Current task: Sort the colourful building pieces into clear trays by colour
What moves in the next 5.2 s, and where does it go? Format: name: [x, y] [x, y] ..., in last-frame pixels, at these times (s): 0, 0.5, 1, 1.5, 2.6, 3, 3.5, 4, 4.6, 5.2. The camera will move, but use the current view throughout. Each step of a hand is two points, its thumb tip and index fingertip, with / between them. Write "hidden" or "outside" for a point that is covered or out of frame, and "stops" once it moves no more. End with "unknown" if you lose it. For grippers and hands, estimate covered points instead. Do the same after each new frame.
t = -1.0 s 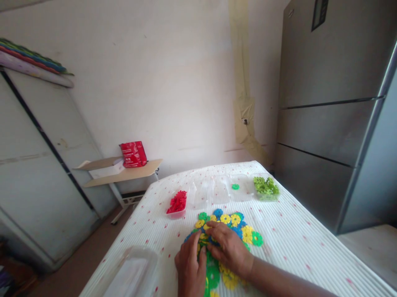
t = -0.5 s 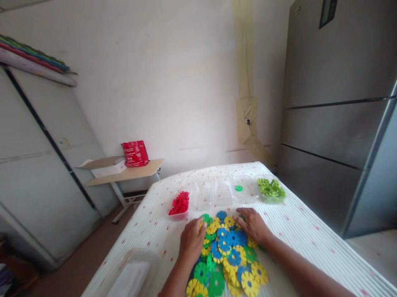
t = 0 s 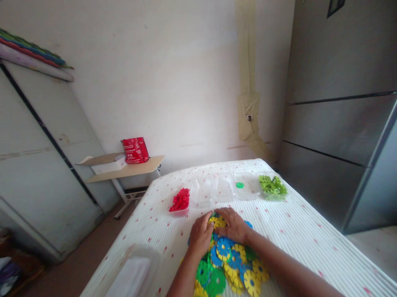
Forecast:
pile of mixed-colour flower discs: [226, 252] [225, 255] [224, 262] stops
green flower disc: hidden hidden hidden [246, 235] [254, 236] [252, 246] [253, 244] [240, 227] [232, 232] [235, 237]
left hand: [211, 223]/[211, 212] [212, 227]/[210, 208] [211, 228]/[218, 230] [201, 228]/[204, 228] [197, 236]/[201, 231] [194, 235]/[198, 232] stops
right hand: [217, 230]/[214, 212] [220, 231]/[215, 216] [234, 236]/[231, 232] [260, 227]/[250, 221] [259, 243]/[252, 236] [264, 258]/[245, 248] [263, 256]/[255, 245] [243, 229]/[237, 228] [239, 235]/[224, 230] [241, 240]/[233, 234]

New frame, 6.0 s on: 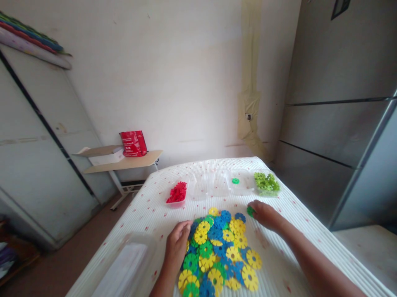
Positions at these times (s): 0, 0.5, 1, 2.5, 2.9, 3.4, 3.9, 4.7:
green flower disc: [251, 211] [250, 211] [247, 203] [239, 190] stops
blue flower disc: [240, 218] [240, 218] [240, 218] [240, 217] [228, 209] [227, 214] stops
right hand: [254, 212]/[249, 212] [254, 212]/[249, 213] [252, 205]/[248, 203] [245, 217]/[241, 215] [232, 209]/[225, 205] [231, 211]/[226, 211] [226, 214]/[225, 211] [227, 224]/[219, 212]

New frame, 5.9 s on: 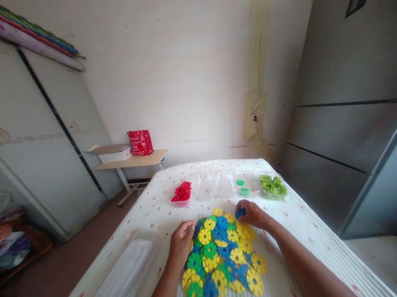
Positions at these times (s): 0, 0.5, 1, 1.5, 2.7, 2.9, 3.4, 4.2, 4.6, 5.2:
blue flower disc: [240, 213] [240, 213] [238, 213] [240, 210] [223, 193] stops
yellow flower disc: [218, 212] [218, 212] [218, 212] [218, 212] [218, 212] [218, 212] [217, 213] [231, 217] [231, 216] [243, 225]
right hand: [243, 219]/[237, 212] [248, 216]/[235, 211] [243, 215]/[236, 214] [242, 212]/[238, 211] [231, 193]/[225, 193] [226, 205]/[221, 207] [221, 213]/[218, 210] [234, 219]/[227, 215] [236, 221]/[229, 217] [253, 229]/[241, 222]

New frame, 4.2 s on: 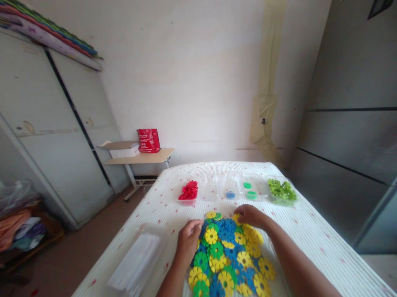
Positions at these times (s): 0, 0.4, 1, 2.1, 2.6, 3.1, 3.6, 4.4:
yellow flower disc: [238, 219] [238, 219] [251, 228] [256, 233] [253, 229] [252, 228] [254, 230] [262, 218]
right hand: [241, 221]/[234, 217] [243, 224]/[236, 219] [261, 233]/[248, 225] [265, 244]/[259, 233] [262, 238]/[248, 222] [261, 240]/[245, 224] [262, 238]/[254, 229] [267, 221]/[263, 219]

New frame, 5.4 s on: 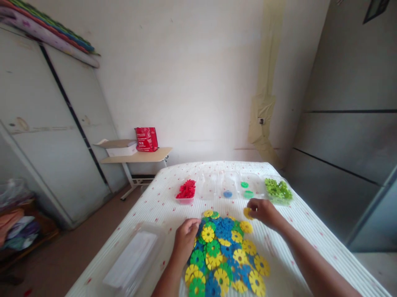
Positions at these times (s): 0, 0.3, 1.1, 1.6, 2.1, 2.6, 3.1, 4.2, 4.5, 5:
yellow flower disc: [248, 213] [218, 187] [203, 195] stops
left hand: [199, 223]/[201, 222] [198, 222]/[201, 222] [197, 223]/[201, 222] [197, 224]/[201, 222] [192, 233]/[198, 221] [193, 236]/[202, 217] [193, 238]/[203, 218] [194, 238]/[196, 231] [202, 237]/[203, 229] [202, 235]/[205, 228]
right hand: [253, 213]/[249, 213] [220, 187]/[220, 186] [226, 188]/[224, 191] [258, 216]/[259, 220] [257, 216]/[258, 219] [258, 216]/[258, 219] [258, 215]/[259, 219] [258, 216]/[258, 219] [242, 217]/[239, 219] [232, 225]/[220, 219]

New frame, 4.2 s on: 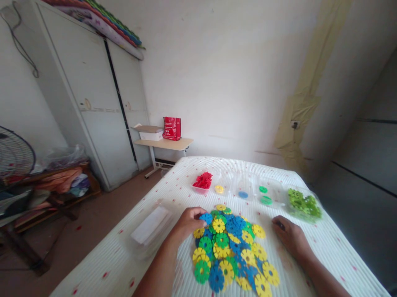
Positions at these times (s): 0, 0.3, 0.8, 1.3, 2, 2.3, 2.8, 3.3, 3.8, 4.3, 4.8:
blue flower disc: [206, 218] [213, 219] [215, 219] [219, 219] [224, 222] [226, 224] [248, 184] [245, 195] stops
blue flower disc: [238, 223] [238, 223] [236, 220] [233, 223] [227, 225] [229, 225] [248, 184] [240, 190] [240, 190] [241, 189] [239, 186]
left hand: [206, 226]/[208, 220] [213, 226]/[215, 220] [213, 225]/[217, 220] [216, 224]/[220, 217] [222, 229]/[221, 223] [223, 227]/[223, 221] [209, 212]/[210, 212] [207, 213]/[210, 212] stops
right hand: [274, 225]/[274, 227] [256, 220]/[253, 221] [244, 225]/[232, 215] [240, 224]/[236, 222] [233, 227]/[228, 223] [230, 225]/[231, 222] [248, 183]/[248, 182] [252, 190]/[250, 190] [267, 203]/[263, 204] [239, 186]/[240, 184] [238, 187]/[238, 184]

